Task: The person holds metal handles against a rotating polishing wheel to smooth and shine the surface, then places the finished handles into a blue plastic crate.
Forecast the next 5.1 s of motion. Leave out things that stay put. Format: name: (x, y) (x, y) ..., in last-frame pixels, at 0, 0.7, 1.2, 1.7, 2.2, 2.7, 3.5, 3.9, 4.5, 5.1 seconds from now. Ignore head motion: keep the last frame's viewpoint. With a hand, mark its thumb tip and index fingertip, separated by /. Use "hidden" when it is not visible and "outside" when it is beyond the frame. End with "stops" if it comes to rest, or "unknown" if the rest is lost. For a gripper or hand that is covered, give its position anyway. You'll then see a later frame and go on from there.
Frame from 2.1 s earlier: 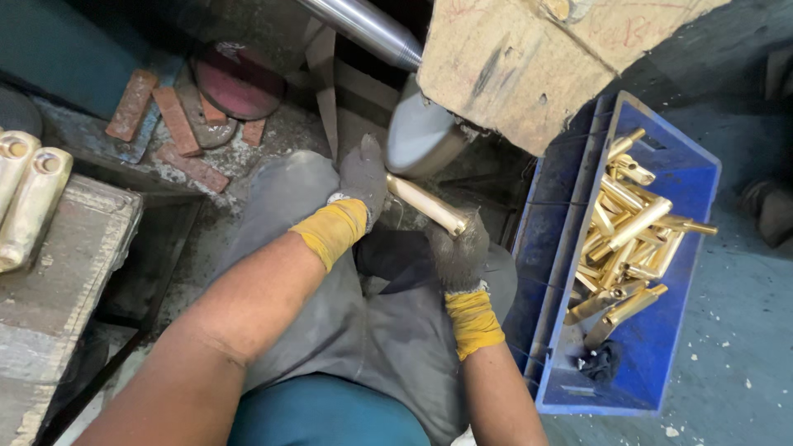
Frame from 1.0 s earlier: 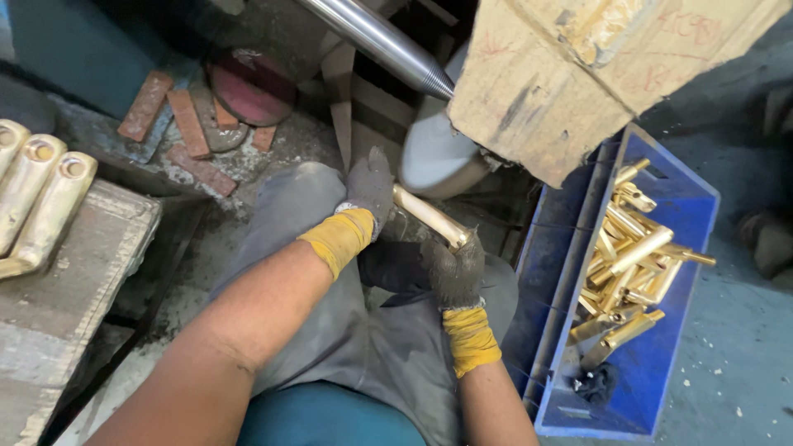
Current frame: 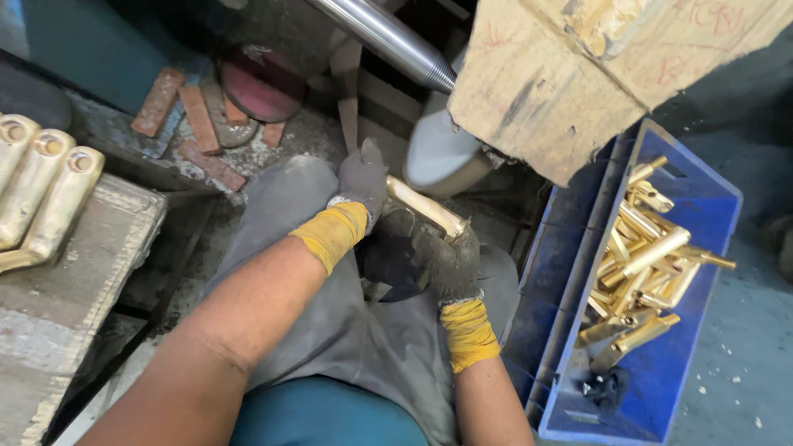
L-shaped brass handle: (434, 211) (447, 216) (427, 207) (445, 212) (428, 205) (450, 214) (442, 206) (441, 210) (441, 206) (425, 202)
left hand: (373, 139)/(383, 154) (387, 143)/(391, 157) (362, 134)/(368, 148) (386, 139)/(388, 151) (363, 133)/(367, 150) (390, 140)/(392, 156) (384, 139)/(385, 154) (383, 142)/(382, 154) (384, 135)/(384, 149) (368, 138)/(373, 146)
right hand: (425, 235)/(423, 212) (433, 244)/(432, 233) (412, 233)/(413, 222) (448, 244)/(431, 236) (418, 231)/(415, 221) (446, 246)/(439, 238) (441, 236)/(431, 225) (439, 242)/(426, 226) (440, 236)/(427, 222) (431, 229)/(415, 217)

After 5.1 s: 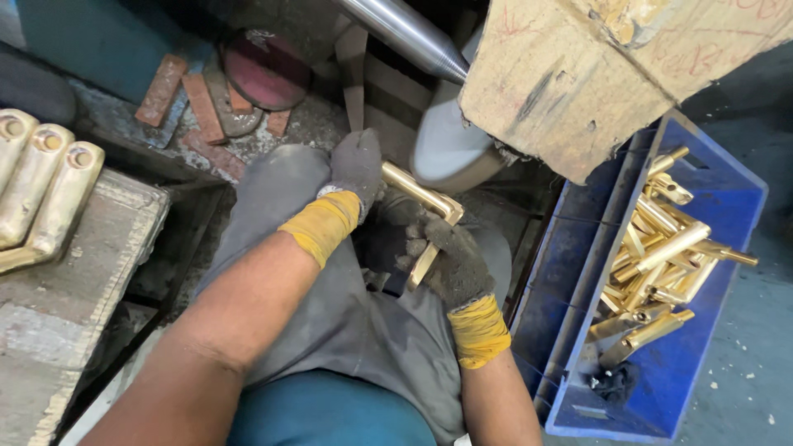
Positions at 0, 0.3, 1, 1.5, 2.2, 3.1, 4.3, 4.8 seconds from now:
L-shaped brass handle: (431, 197) (433, 197) (457, 214) (441, 196) (419, 181) (494, 394) (485, 220) (478, 214)
left hand: (372, 130)/(379, 139) (373, 127)/(375, 137) (405, 133)/(403, 144) (384, 129)/(389, 143) (358, 114)/(359, 130) (571, 284)/(579, 235) (441, 158)/(436, 164) (432, 149)/(425, 143)
right hand: (436, 227)/(420, 214) (439, 227)/(421, 216) (471, 243)/(447, 235) (455, 228)/(433, 218) (437, 204)/(412, 199) (405, 415)/(432, 392) (482, 228)/(504, 213) (469, 248)/(464, 232)

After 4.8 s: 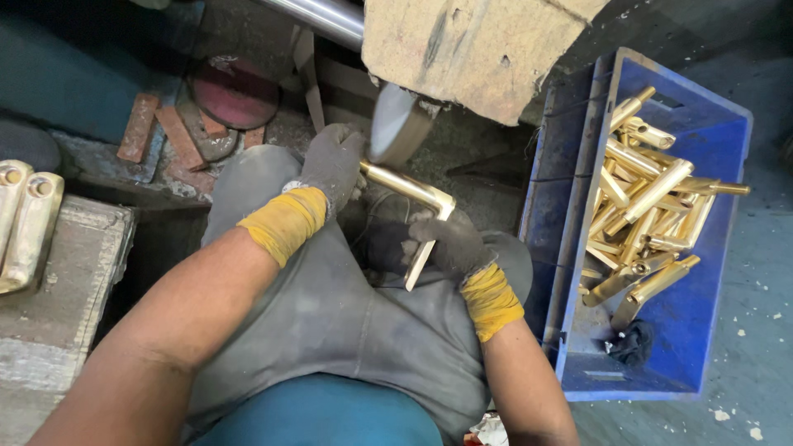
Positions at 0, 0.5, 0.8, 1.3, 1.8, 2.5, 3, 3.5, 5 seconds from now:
L-shaped brass handle: (424, 193) (432, 200) (415, 228) (403, 212) (395, 208) (383, 183) (363, 176) (381, 189) (364, 177)
reddish polishing compound bar: hidden hidden hidden hidden hidden (417, 214) (394, 198) hidden hidden
left hand: (361, 136)/(361, 134) (356, 139)/(365, 154) (368, 159)/(365, 188) (365, 163)/(365, 163) (356, 162)/(357, 161) (343, 144)/(346, 146) (332, 138)/(334, 151) (335, 148)/(338, 161) (333, 144)/(338, 161)
right hand: (420, 228)/(415, 214) (431, 231)/(424, 229) (415, 243)/(429, 220) (606, 293)/(626, 291) (575, 298)/(582, 298) (416, 223)/(423, 176) (390, 191)/(398, 161) (590, 254)/(627, 241) (336, 174)/(325, 150)

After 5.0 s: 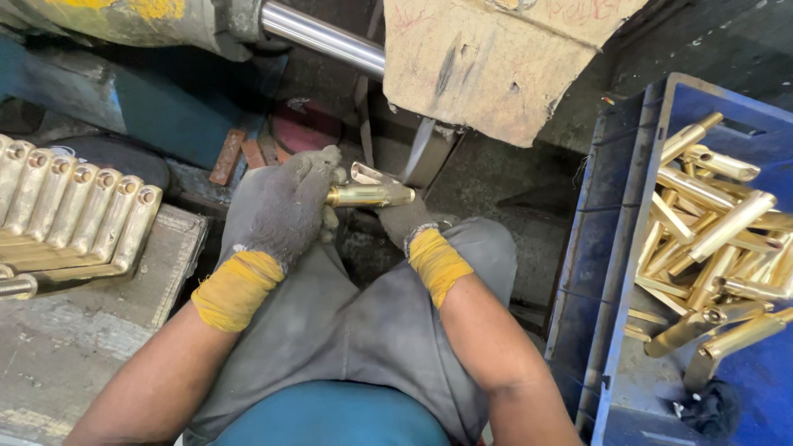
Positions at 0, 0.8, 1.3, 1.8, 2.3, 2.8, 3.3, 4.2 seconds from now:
L-shaped brass handle: (382, 196) (395, 189) (398, 188) (385, 186) (407, 191) (387, 190) stops
left hand: (331, 161)/(342, 178) (350, 146)/(362, 144) (360, 140)/(370, 138) (336, 144)/(347, 141) (367, 152)/(379, 148) (343, 148)/(354, 147) (338, 150)/(352, 151) (337, 166)/(347, 149)
right hand: (367, 195)/(358, 173) (384, 198)/(374, 177) (387, 198)/(382, 181) (372, 195)/(367, 176) (395, 200)/(392, 184) (377, 201)/(376, 190) (370, 205)/(371, 187) (376, 211)/(370, 196)

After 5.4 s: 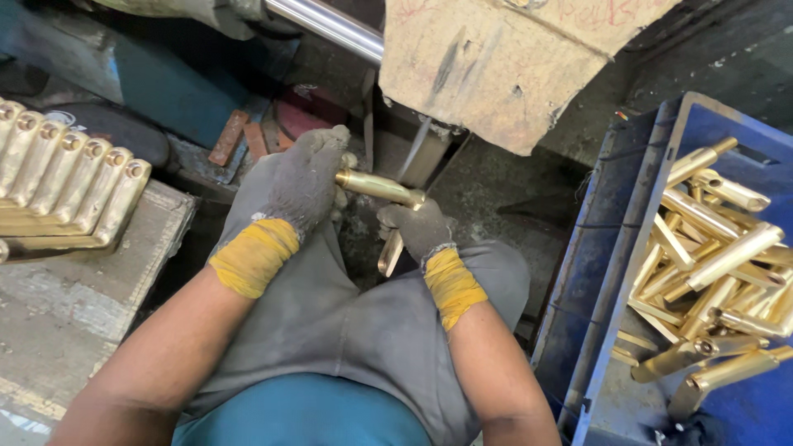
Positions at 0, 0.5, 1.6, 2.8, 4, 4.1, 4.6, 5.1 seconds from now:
L-shaped brass handle: (392, 191) (389, 186) (392, 192) (407, 193) (412, 192) (412, 193) (426, 208) (412, 281)
left hand: (342, 139)/(349, 147) (326, 139)/(336, 135) (329, 147)/(343, 143) (338, 150)/(351, 145) (351, 149)/(361, 142) (353, 148)/(363, 141) (366, 150)/(372, 150) (324, 167)/(359, 173)
right hand: (383, 213)/(376, 205) (387, 209)/(382, 201) (398, 216)/(390, 211) (470, 174)/(397, 186) (477, 172)/(395, 189) (480, 172)/(398, 189) (485, 187)/(414, 204) (407, 375)/(395, 344)

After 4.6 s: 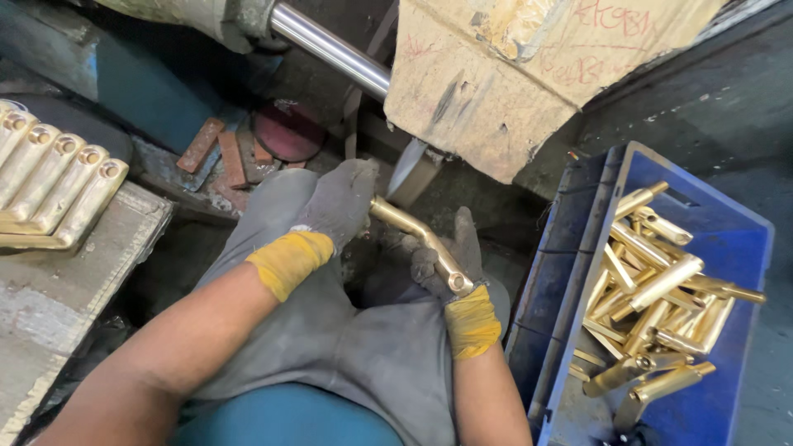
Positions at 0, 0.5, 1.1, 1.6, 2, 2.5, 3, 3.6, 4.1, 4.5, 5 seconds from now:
L-shaped brass handle: (418, 229) (414, 295) (404, 366) (390, 370) (364, 363) (344, 299) (384, 209) (379, 199) (379, 198) (381, 200) (393, 217)
left hand: (372, 170)/(374, 170) (336, 181)/(365, 190) (368, 236)/(362, 223) (356, 240)/(371, 225) (359, 243)/(356, 257) (309, 168)/(358, 206) (342, 160)/(344, 174) (334, 152)/(336, 165) (333, 148)/(333, 156) (335, 149)/(336, 157) (337, 164)/(339, 179)
right hand: (470, 215)/(404, 224) (403, 384)/(392, 354) (354, 427)/(351, 367) (334, 428)/(338, 382) (309, 426)/(317, 395) (323, 384)/(334, 355) (389, 237)/(394, 212) (382, 216)/(384, 207) (377, 219)/(381, 212) (376, 223)/(378, 221) (391, 249)/(396, 240)

